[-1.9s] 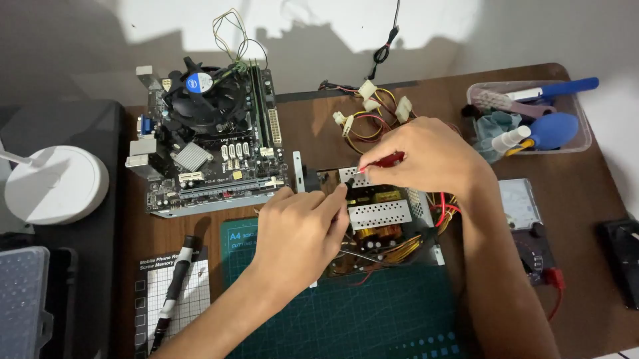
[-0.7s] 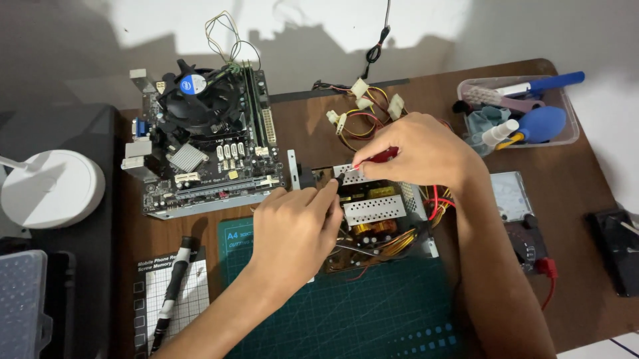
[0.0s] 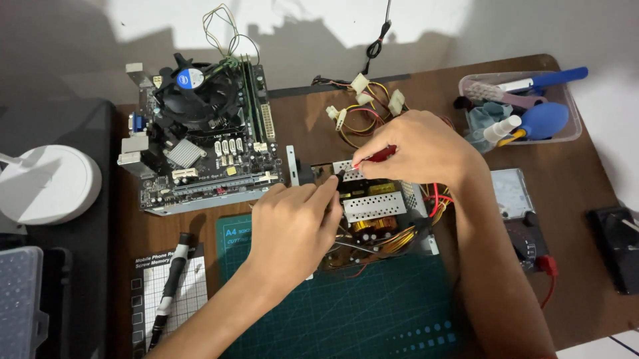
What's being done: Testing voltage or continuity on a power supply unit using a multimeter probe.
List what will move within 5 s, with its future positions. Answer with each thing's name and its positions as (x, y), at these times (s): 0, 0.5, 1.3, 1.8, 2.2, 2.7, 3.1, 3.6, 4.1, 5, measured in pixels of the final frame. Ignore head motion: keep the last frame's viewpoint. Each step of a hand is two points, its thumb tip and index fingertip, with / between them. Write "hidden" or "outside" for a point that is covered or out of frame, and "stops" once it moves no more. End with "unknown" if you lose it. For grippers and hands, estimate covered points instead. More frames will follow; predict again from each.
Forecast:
red multimeter probe: (378, 156) (379, 152) (377, 154) (377, 151) (376, 152) (377, 152) (375, 150) (367, 165) (364, 163) (384, 153)
black multimeter probe: (336, 183) (339, 180) (340, 184) (331, 184) (334, 182) (337, 183) (333, 190) (329, 198) (330, 192) (338, 188)
left hand: (332, 195)/(337, 185) (333, 194)/(340, 184) (333, 198)/(340, 188) (326, 194)/(333, 182) (327, 194)/(335, 184) (332, 196)/(340, 185) (319, 202)/(327, 194) (318, 204)/(327, 197) (328, 204)/(334, 198) (335, 200)/(342, 196)
right hand: (360, 168)/(353, 162) (367, 162)/(351, 156) (363, 165)/(353, 160) (364, 163)/(348, 157) (363, 163)/(347, 156) (362, 163)/(348, 157) (364, 161)/(363, 154) (358, 176)/(348, 171) (359, 172)/(350, 171) (359, 168)/(364, 162)

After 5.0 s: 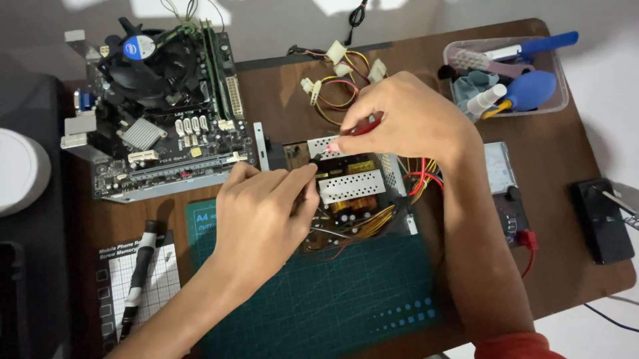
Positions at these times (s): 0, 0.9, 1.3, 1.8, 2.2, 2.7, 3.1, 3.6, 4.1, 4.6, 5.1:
black multimeter probe: (310, 169) (317, 158) hidden hidden hidden hidden hidden hidden (315, 153) (316, 153) (318, 147)
left hand: (308, 182)/(315, 177) (303, 178)/(316, 163) (301, 184)/(313, 156) (295, 182)/(312, 150) (283, 189)/(315, 147) (278, 191)/(321, 143) (280, 188)/(317, 146) (287, 181)/(315, 148) (281, 189)/(310, 154) (283, 193)/(311, 155) (279, 186)/(313, 150)
right hand: (334, 146)/(341, 140) (331, 142)/(341, 145) (341, 135)/(338, 151) (337, 141)/(334, 139) (335, 139)/(335, 141) (332, 138)/(336, 145) (334, 144)/(332, 142) (342, 142)/(341, 145) (343, 139)/(347, 145) (340, 141)/(346, 150) (335, 140)/(324, 129)

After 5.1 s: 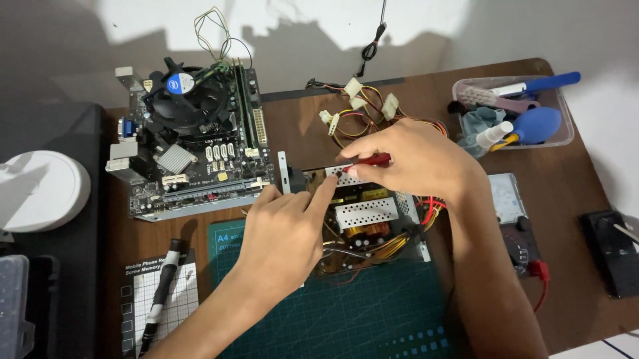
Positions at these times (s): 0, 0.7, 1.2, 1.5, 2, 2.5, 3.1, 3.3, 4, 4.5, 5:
black multimeter probe: (336, 177) (337, 178) (339, 178) (342, 180) (339, 178) (337, 179) (332, 195) (332, 199) (326, 203) stops
left hand: (299, 212)/(332, 179) (313, 201)/(332, 175) (297, 211)/(332, 176) (297, 209)/(335, 175) (296, 209)/(332, 174) (298, 209)/(332, 174) (330, 202)/(334, 189) (323, 202)/(339, 191) (323, 202)/(333, 191) stops
right hand: (353, 170)/(341, 160) (379, 155)/(353, 166) (368, 164)/(354, 163) (369, 164)/(361, 168) (372, 165)/(367, 170) (371, 164)/(367, 167) (360, 157)/(364, 170) (363, 166)/(370, 181) (365, 177)/(365, 184) (360, 179)/(370, 183) (346, 184)/(354, 183)

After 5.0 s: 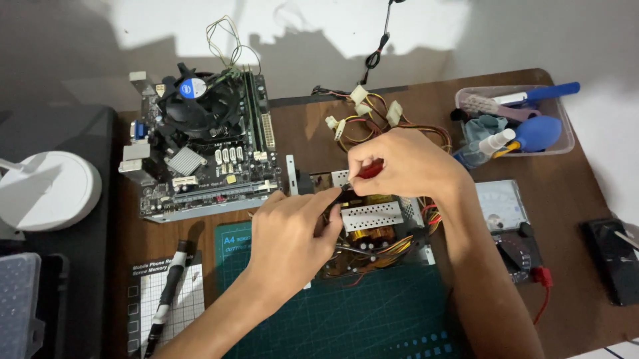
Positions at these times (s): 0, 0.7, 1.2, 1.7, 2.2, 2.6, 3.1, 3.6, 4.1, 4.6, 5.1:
red multimeter probe: (368, 172) (369, 168) (373, 164) (372, 162) (373, 159) (377, 156) (373, 159) (374, 164) (368, 167) (367, 168) (375, 166)
black multimeter probe: (332, 205) (331, 202) (332, 199) (331, 198) (332, 189) (333, 188) (332, 190) (335, 194) (334, 194) (335, 195) (341, 196)
left hand: (332, 206)/(340, 197) (332, 204)/(337, 189) (335, 203)/(337, 187) (333, 200)/(336, 186) (331, 199)/(335, 178) (331, 200)/(335, 180) (331, 201)/(335, 181) (328, 203)/(333, 192) (328, 203)/(334, 192) (330, 203)/(335, 192) (331, 204)/(345, 195)
right hand: (351, 187)/(359, 186) (363, 183)/(362, 189) (364, 171)/(361, 185) (363, 172)/(359, 184) (360, 166)/(354, 177) (362, 158)/(356, 174) (360, 167)/(372, 171) (365, 173)/(372, 180) (360, 177)/(372, 179) (361, 178)/(377, 178) (364, 173)/(372, 181)

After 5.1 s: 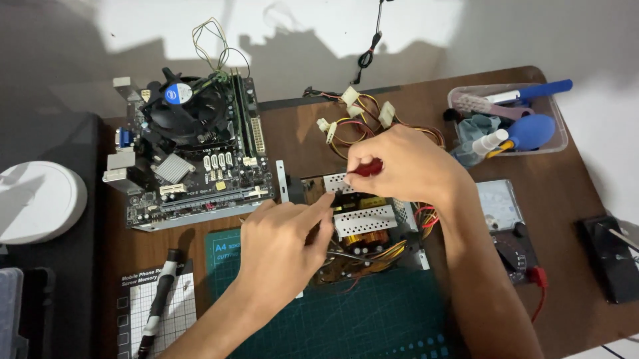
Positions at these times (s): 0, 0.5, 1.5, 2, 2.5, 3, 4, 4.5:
black multimeter probe: (332, 202) (333, 197) (339, 198) (337, 199) (338, 199) (330, 192) (328, 192) (309, 194)
left hand: (322, 210)/(336, 200) (317, 212)/(334, 196) (325, 213)/(340, 195) (320, 214)/(337, 196) (321, 214)/(337, 198) (318, 212)/(330, 194) (318, 212)/(327, 193) (310, 209)/(314, 207)
right hand: (356, 177)/(364, 185) (364, 183)/(368, 188) (364, 173)/(365, 183) (366, 183)/(373, 188) (360, 185)/(371, 190) (365, 172)/(363, 178) (350, 179)/(351, 176) (345, 175)/(343, 170)

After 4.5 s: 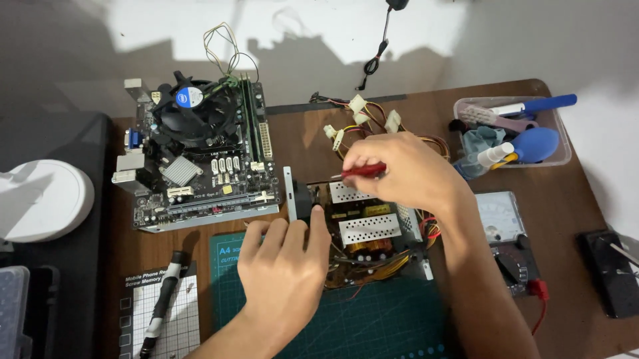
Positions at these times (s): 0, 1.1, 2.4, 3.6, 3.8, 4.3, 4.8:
red multimeter probe: (362, 172) (336, 183) (367, 170) (359, 197) (356, 198) (355, 199) (365, 181)
black multimeter probe: (316, 201) (307, 207) hidden hidden hidden hidden (332, 213)
left hand: (317, 216)/(321, 214) (315, 216)/(315, 222) (313, 228)/(310, 244) (304, 221)/(305, 255) (303, 221)/(304, 255) (296, 224)/(305, 255) (331, 218)/(322, 234)
right hand: (352, 183)/(350, 178) (325, 190)/(310, 180) (351, 183)/(356, 174) (360, 206)/(360, 211) (357, 207)/(360, 213) (354, 207)/(358, 213) (371, 183)/(362, 182)

